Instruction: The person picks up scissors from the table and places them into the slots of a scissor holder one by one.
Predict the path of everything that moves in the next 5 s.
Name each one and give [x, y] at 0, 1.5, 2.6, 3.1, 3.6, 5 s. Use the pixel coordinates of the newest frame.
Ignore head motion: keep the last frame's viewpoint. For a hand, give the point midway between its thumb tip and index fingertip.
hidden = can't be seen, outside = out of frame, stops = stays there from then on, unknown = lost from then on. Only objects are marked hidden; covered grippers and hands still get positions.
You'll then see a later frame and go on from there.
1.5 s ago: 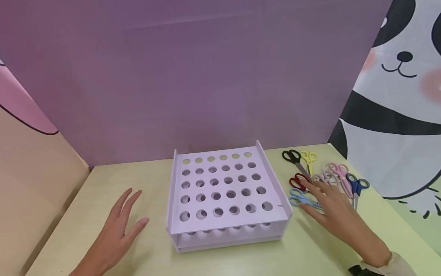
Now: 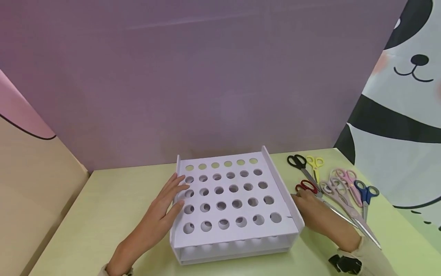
small light blue scissors: hidden [306, 170] [300, 151] [281, 144] [269, 151] [258, 169]
left hand: [197, 192] [196, 192] [197, 190] [206, 198] [204, 199] [202, 201]
right hand: [295, 203] [314, 164] [306, 150] [289, 142] [275, 149] [271, 166]

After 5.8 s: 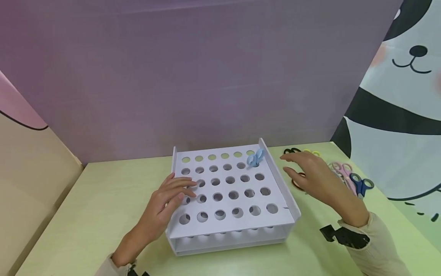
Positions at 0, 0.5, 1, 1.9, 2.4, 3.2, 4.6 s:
red-handled scissors: [300, 184] [300, 184] [300, 184] [304, 186] [303, 185] [302, 182] [312, 168]
right hand: [288, 163] [300, 165] [299, 176] [300, 184] [298, 182] [292, 176] [303, 159]

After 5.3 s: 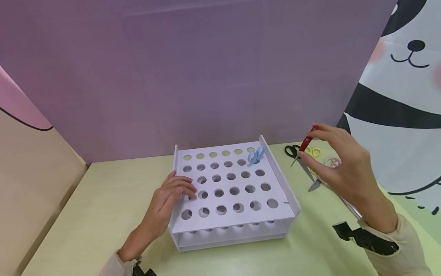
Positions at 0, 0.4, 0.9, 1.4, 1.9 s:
red-handled scissors: [304, 146] [304, 142] [275, 141] [241, 140] [231, 140]
right hand: [310, 148] [312, 142] [284, 141] [251, 138] [239, 136]

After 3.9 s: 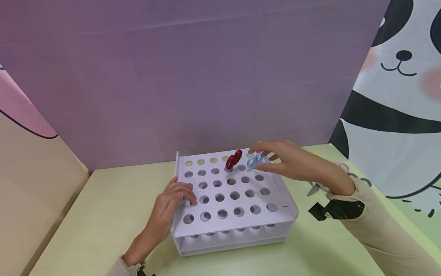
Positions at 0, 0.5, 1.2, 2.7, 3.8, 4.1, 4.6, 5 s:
large pale pink scissors: hidden hidden hidden [336, 196] [335, 194] [335, 192] [333, 189] [331, 187]
right hand: [260, 161] [274, 160] [298, 161] [323, 177] [321, 176] [321, 175] [316, 169] [314, 163]

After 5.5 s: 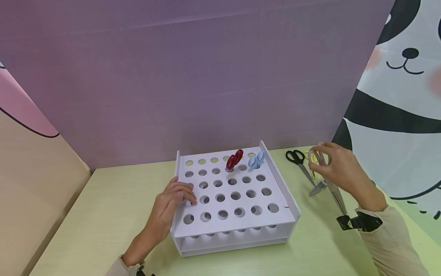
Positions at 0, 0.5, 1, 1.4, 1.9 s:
large pale pink scissors: [330, 182] [321, 173] [314, 162] [312, 152] [281, 149]
right hand: [315, 157] [314, 153] [316, 149] [318, 144] [289, 142]

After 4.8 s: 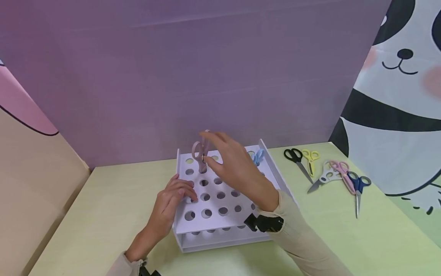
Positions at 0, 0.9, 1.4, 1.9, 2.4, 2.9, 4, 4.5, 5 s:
right hand: [213, 146] [261, 146] [282, 153] [305, 151] [330, 149] [348, 155] [355, 176] unknown

